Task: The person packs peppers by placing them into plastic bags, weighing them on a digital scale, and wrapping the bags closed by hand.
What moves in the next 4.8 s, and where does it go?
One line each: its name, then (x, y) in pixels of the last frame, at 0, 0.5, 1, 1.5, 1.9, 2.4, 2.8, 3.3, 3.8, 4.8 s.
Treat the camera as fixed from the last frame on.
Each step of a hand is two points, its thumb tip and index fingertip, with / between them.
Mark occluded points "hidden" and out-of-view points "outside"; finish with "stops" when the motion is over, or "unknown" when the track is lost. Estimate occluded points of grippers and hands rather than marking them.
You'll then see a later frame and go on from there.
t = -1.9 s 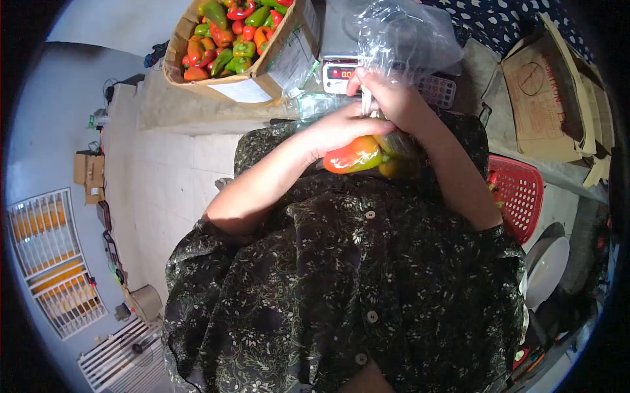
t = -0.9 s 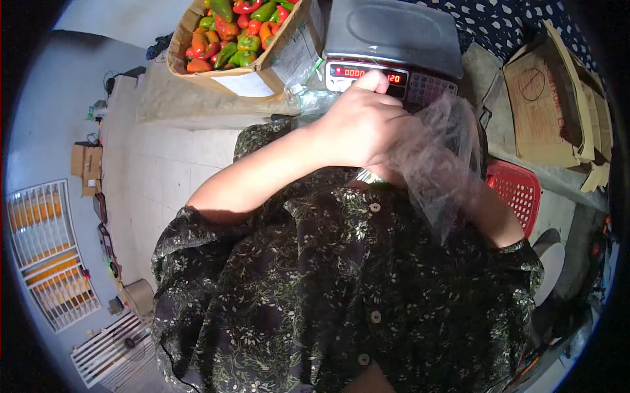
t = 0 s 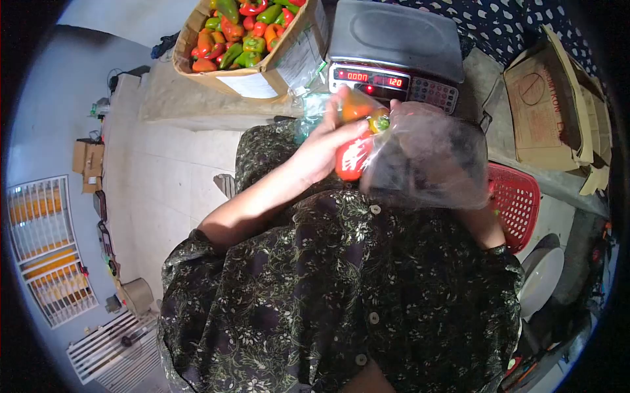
clear plastic bag of peppers: (362, 136) (363, 142) (370, 162) (362, 170) (350, 172) (382, 164) (303, 107) (294, 163) (343, 121) (334, 135)
left hand: (368, 124)/(355, 90) (336, 127)/(368, 122) (384, 139)/(374, 91) (249, 28)/(263, 45) (354, 155)/(357, 124) (346, 125)/(336, 121) (334, 99)/(345, 121) (323, 133)/(321, 124) (314, 134)/(314, 156) (319, 105)/(323, 120)
right hand: (393, 128)/(382, 112) (400, 98)/(402, 107) (350, 138)/(353, 151) (351, 126)/(355, 152) (340, 144)/(328, 153) (386, 112)/(365, 119) (336, 91)/(323, 80) (370, 114)/(367, 146) (326, 129)/(317, 103) (349, 99)/(329, 83)

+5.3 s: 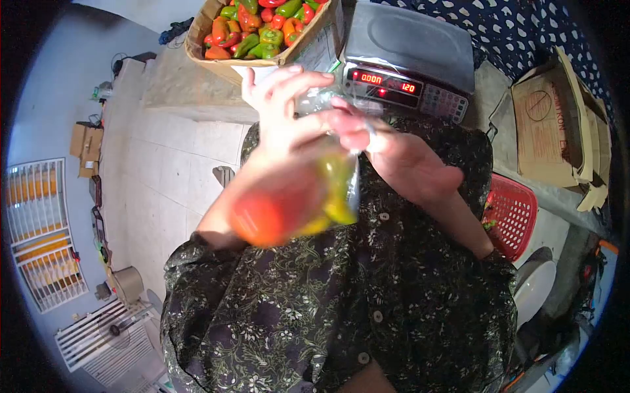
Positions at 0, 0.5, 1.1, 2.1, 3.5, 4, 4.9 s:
clear plastic bag of peppers: (295, 196) (354, 147) (350, 141) (358, 133) (357, 131) (355, 127) (369, 131)
left hand: (344, 121)/(341, 118) (343, 113)/(339, 103) (345, 148)/(337, 143) (346, 147)/(344, 137) (349, 152)/(342, 142) (349, 141)/(347, 132) (361, 143)/(367, 137)
right hand: (394, 153)/(334, 127) (352, 156)/(354, 119) (345, 176)/(349, 156) (352, 170)/(352, 150) (355, 151)/(358, 147) (367, 151)/(359, 145) (379, 123)/(367, 131)

